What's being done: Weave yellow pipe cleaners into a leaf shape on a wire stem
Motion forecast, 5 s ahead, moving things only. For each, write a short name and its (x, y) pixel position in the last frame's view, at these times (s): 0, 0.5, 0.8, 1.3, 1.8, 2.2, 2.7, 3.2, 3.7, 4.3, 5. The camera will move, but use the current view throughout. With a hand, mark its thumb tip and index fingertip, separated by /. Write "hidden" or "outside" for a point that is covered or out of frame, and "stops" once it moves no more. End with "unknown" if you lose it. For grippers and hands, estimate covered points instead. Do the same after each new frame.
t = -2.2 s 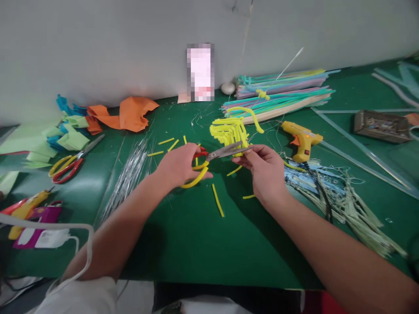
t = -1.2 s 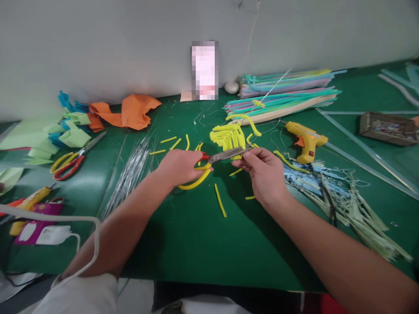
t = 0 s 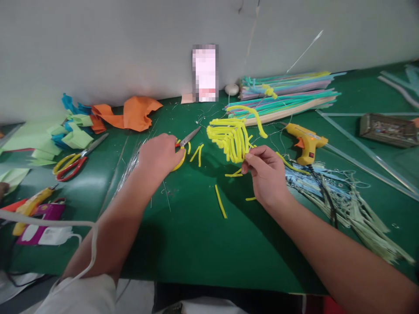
yellow pipe cleaner leaf on wire stem: (230, 137) (217, 141) (214, 142) (219, 143) (221, 141) (219, 145) (218, 154) (201, 144) (215, 174) (209, 180) (205, 189)
left hand: (189, 152)/(181, 152) (227, 166)/(225, 165) (226, 165)/(223, 166) (227, 165)/(223, 162) (219, 160)/(214, 158) (209, 150)/(208, 148) (209, 163)/(220, 162) (194, 139)/(189, 144) (218, 168)/(224, 153) (214, 170)/(224, 162) (218, 169)/(216, 170)
right hand: (245, 154)/(251, 158) (236, 161)/(238, 161) (230, 163)/(232, 165) (235, 158)/(236, 159) (236, 158)/(237, 158) (234, 159)/(236, 160) (232, 163)/(232, 169) (243, 171)/(240, 172) (237, 166)/(234, 169) (225, 178)/(225, 183) (225, 180)/(228, 184)

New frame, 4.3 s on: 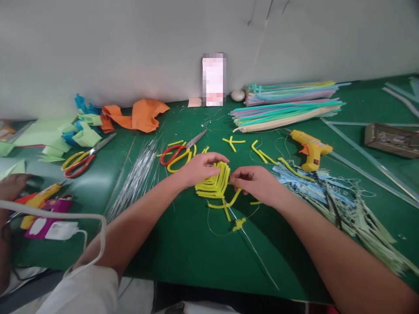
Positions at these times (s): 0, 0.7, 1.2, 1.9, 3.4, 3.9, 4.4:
yellow pipe cleaner leaf on wire stem: (214, 182) (211, 191) (235, 151) (234, 156) (246, 192) (244, 194) (228, 162)
left hand: (220, 172)/(230, 165) (224, 171)/(221, 173) (209, 147)/(209, 154) (218, 155)/(214, 159) (233, 179)/(229, 179) (236, 176)/(231, 175) (211, 151)/(208, 152)
right hand: (230, 181)/(230, 186) (230, 183)/(233, 187) (252, 156)/(253, 159) (269, 142)/(257, 156) (235, 172)/(237, 177) (234, 172)/(234, 177) (243, 157)/(243, 172)

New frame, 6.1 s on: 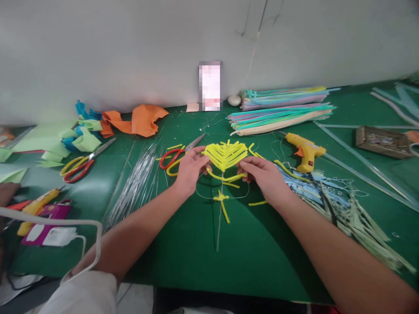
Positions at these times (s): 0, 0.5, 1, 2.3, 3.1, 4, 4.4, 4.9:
yellow pipe cleaner leaf on wire stem: (225, 158) (226, 161) (222, 169) (218, 169) stops
left hand: (209, 156)/(206, 149) (214, 159)/(212, 153) (219, 138)/(221, 135) (236, 126)/(239, 125) (235, 127)/(236, 125) (233, 126)/(231, 125) (227, 128)/(234, 126) (208, 125)/(214, 120)
right hand: (240, 162)/(238, 167) (238, 162)/(239, 170) (239, 169)/(238, 175) (238, 170)/(237, 174) (238, 169)/(236, 174) (232, 173)/(229, 166) (232, 172)/(231, 157) (235, 159)/(242, 141)

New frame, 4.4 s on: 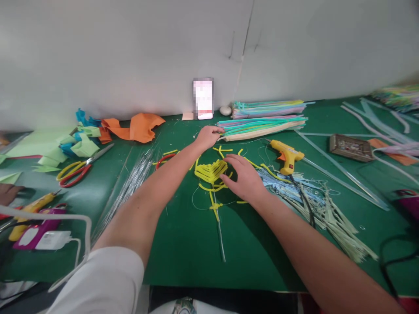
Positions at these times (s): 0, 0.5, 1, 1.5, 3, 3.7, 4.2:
long yellow pipe cleaner: hidden (212, 132) (191, 143) (199, 138) (202, 145) (181, 151) (199, 146)
bundle of teal, purple and peach pipe cleaners: (261, 128) (258, 127) (245, 132) (245, 131) (246, 131) (234, 134) (254, 130)
left hand: (218, 135)/(225, 133) (201, 132)/(206, 127) (170, 128)/(170, 127) (202, 140)/(205, 141) (208, 140)/(210, 140) (195, 147)/(195, 144) (211, 140)/(220, 135)
right hand: (222, 174)/(222, 161) (225, 163)/(231, 147) (227, 171)/(230, 159) stops

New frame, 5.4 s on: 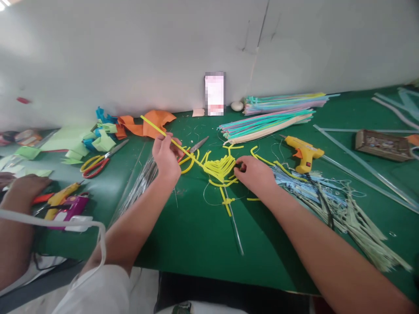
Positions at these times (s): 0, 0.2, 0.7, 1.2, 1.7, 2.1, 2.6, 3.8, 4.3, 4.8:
yellow pipe cleaner leaf on wire stem: (220, 169) (225, 171) (229, 168) (237, 156) (239, 154) (237, 153) (235, 154) (232, 154) (236, 157) (236, 159)
long yellow pipe cleaner: (181, 148) (185, 157) (191, 156) (177, 147) (195, 162) (186, 158) (202, 158) (180, 161) (179, 165) (187, 158)
left hand: (170, 134)/(171, 138) (173, 144)/(175, 145) (182, 146)/(182, 144) (194, 152)/(201, 155) (221, 165)/(218, 168) (211, 157)/(209, 160) (210, 155)/(207, 158) (222, 166)/(216, 165) (225, 169)/(222, 168) (226, 169)/(219, 153)
right hand: (238, 169)/(237, 165) (241, 168)/(239, 164) (241, 158)/(242, 157) (256, 150)/(256, 150) (260, 148)/(259, 149) (255, 150)/(257, 152) (237, 160)/(239, 157) (237, 157)/(235, 166) (240, 159)/(243, 165) (240, 160)/(240, 162)

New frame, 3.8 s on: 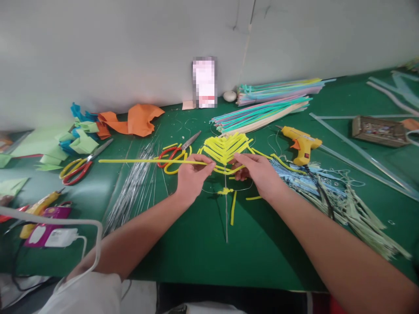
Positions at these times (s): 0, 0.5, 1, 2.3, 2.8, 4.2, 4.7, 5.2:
yellow pipe cleaner leaf on wire stem: (226, 150) (230, 153) (231, 155) (227, 158) (217, 150) stops
long yellow pipe cleaner: (169, 161) (168, 166) (177, 158) (200, 168) (179, 163) (212, 162) stops
left hand: (216, 164)/(210, 163) (220, 167)/(216, 166) (221, 167)/(212, 150) (225, 171)/(228, 167) (216, 162)/(214, 160) stops
right hand: (232, 153)/(231, 163) (235, 155)/(239, 161) (235, 156)/(235, 159) (243, 150)/(242, 160) (230, 165)/(232, 162) unknown

